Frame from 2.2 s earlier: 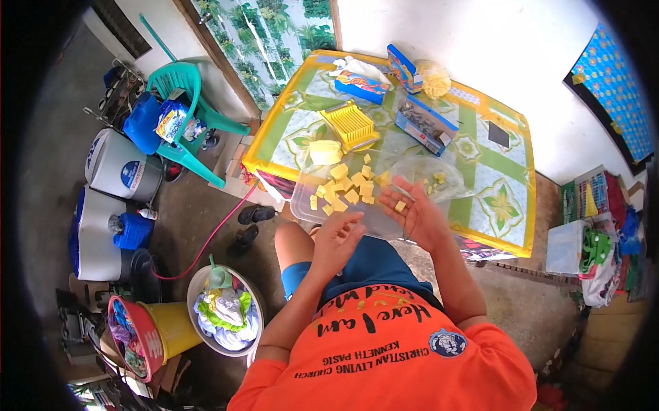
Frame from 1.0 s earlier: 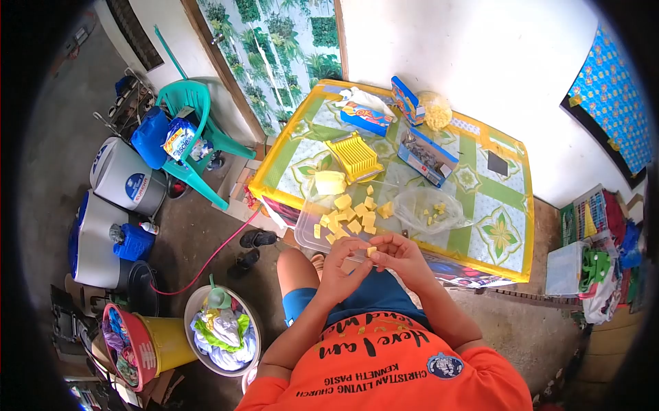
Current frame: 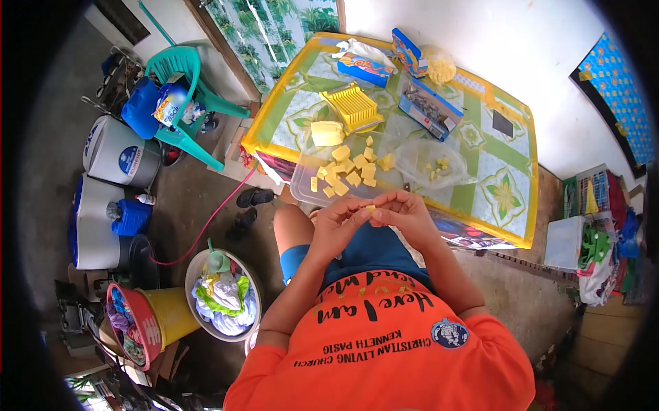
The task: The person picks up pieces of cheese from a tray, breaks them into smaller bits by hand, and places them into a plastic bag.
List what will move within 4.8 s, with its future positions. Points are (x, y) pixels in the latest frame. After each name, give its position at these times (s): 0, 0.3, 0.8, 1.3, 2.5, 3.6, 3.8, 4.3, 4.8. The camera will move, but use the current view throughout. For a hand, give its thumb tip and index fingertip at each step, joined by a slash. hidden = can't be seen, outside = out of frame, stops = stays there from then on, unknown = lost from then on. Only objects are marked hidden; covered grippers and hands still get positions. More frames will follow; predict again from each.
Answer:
small yellow cheese piece: (371, 209) (370, 209) (369, 215) (363, 209) (441, 162) hidden hidden hidden hidden
yellow cheese piece: (370, 182) (370, 182) (370, 182) (370, 182) (370, 182) (370, 182) (369, 182) (362, 190) (356, 208)
left hand: (367, 214)/(371, 204) (365, 213)/(370, 204) (362, 213)/(367, 210) (348, 202)/(360, 208) (373, 215)/(375, 204) (353, 209)/(355, 198) (349, 212)/(351, 201) (349, 206)/(350, 196) (358, 218)/(358, 215)
right hand: (378, 213)/(374, 203) (380, 211)/(373, 204) (374, 222)/(366, 208) (374, 215)/(365, 202) (446, 164)/(442, 156) (383, 187)/(383, 174) (373, 188)/(378, 172) (369, 200)/(370, 185) (368, 212)/(367, 201)

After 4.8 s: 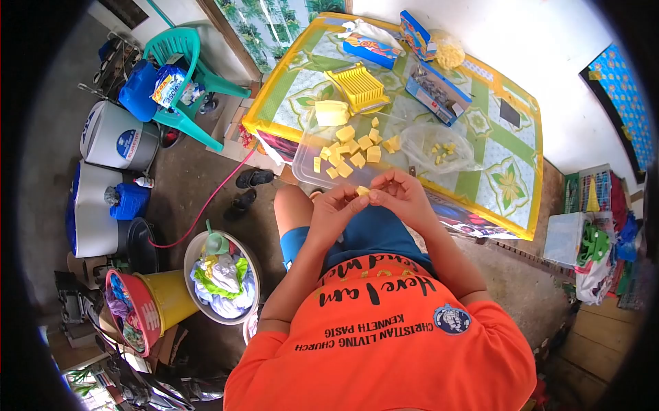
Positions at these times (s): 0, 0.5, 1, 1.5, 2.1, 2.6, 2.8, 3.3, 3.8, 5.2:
yellow cheese piece: (362, 190) (363, 194) (370, 197) (368, 192) (374, 197) (375, 193) (374, 196) (372, 194) (444, 149) (449, 151)
left hand: (364, 201)/(363, 198) (366, 202)/(369, 195) (368, 205)/(371, 197) (367, 202)/(370, 184) (362, 203)/(365, 203) (354, 196)/(360, 193) (364, 201)/(364, 192) (357, 193)/(359, 186) (427, 149)/(424, 139) (393, 160)/(392, 151)
right hand: (375, 195)/(374, 184) (374, 196)/(369, 185) (376, 193)/(366, 184) (379, 189)/(370, 176) (377, 201)/(376, 183) (378, 201)/(376, 184) (375, 208)/(374, 190) (378, 198)/(375, 184) (448, 151)/(448, 144) (453, 144)/(451, 140)

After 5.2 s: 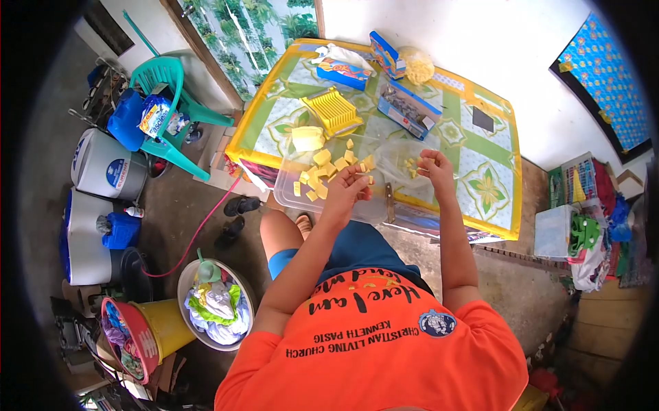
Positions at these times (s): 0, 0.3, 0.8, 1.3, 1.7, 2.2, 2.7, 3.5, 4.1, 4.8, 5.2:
yellow cheese piece: (420, 164) (406, 179) (395, 190) (424, 165) (397, 176) (353, 203) (346, 208) stops
left hand: (365, 178)/(364, 170) (367, 186)/(365, 177) (362, 194)/(362, 187) (337, 203)/(341, 198) (329, 205)/(334, 204) (322, 210)/(332, 203) (336, 208)/(341, 203) (334, 207)/(343, 201) (343, 207)/(350, 204) (335, 204)/(347, 201) (342, 207)/(350, 203)
right hand: (425, 156)/(423, 153) (392, 185)/(390, 171) (382, 194)/(381, 189) (422, 164)/(425, 153) (398, 181)/(394, 168) (357, 207)/(353, 196) (353, 210)/(348, 196) (355, 205)/(350, 199) stops

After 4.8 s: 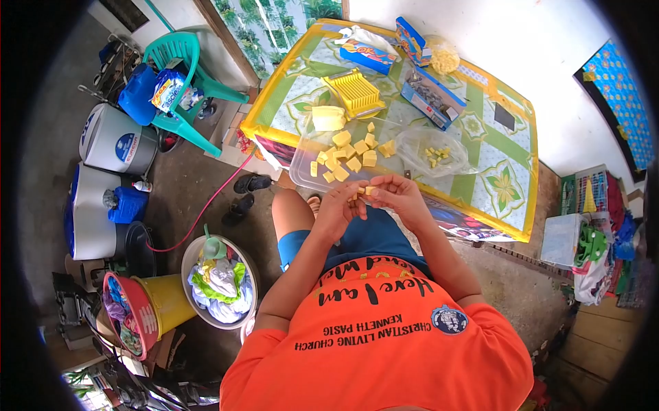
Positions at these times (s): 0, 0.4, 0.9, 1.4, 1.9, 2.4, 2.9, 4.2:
left hand: (355, 187)/(367, 185) (362, 191)/(370, 188) (355, 188)/(367, 185) (358, 190)/(368, 186) (356, 189)/(369, 187) (359, 195)/(365, 185) stops

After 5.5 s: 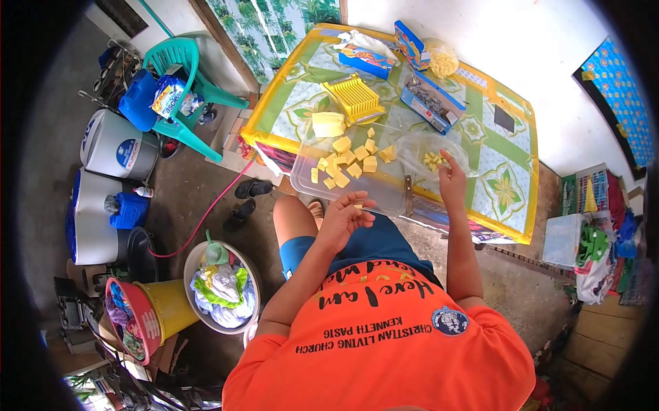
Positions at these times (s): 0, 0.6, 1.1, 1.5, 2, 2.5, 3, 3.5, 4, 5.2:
yellow cheese piece: (358, 207) (355, 201) (366, 193) (428, 159) hidden hidden hidden hidden hidden hidden
square yellow cheese chunk: (370, 163) (370, 163) (370, 163) (370, 163) (370, 163) (369, 168) (373, 171) (367, 186) (367, 190) (377, 197)
left hand: (359, 206)/(364, 195) (343, 191)/(363, 190) (344, 188)/(372, 192) (341, 197)/(353, 195) (333, 195)/(344, 192) (334, 197)/(343, 194) (332, 198)/(341, 195) (363, 188)/(366, 184) (362, 197)/(364, 193) (357, 196)/(363, 197)
right hand: (442, 167)/(443, 152) (365, 207)/(361, 192) (373, 198)/(372, 192) (430, 162)/(430, 154) (387, 174)/(384, 162) (374, 176)/(370, 167) (374, 178)/(378, 163) (372, 193)/(368, 175) (374, 197)/(368, 180) (371, 205)/(375, 204)

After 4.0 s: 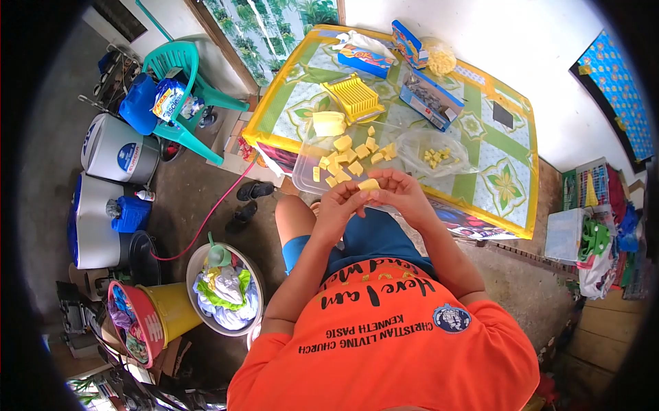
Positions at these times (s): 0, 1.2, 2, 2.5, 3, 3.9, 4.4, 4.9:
square yellow cheese chunk: (369, 185) (379, 192) stops
right hand: (376, 192)/(370, 176) (373, 200)/(377, 199) (379, 196)/(380, 191) (380, 195)/(381, 192) (378, 200)/(377, 199) (377, 202)/(376, 202) (380, 195)/(374, 194) (376, 194)/(371, 196)

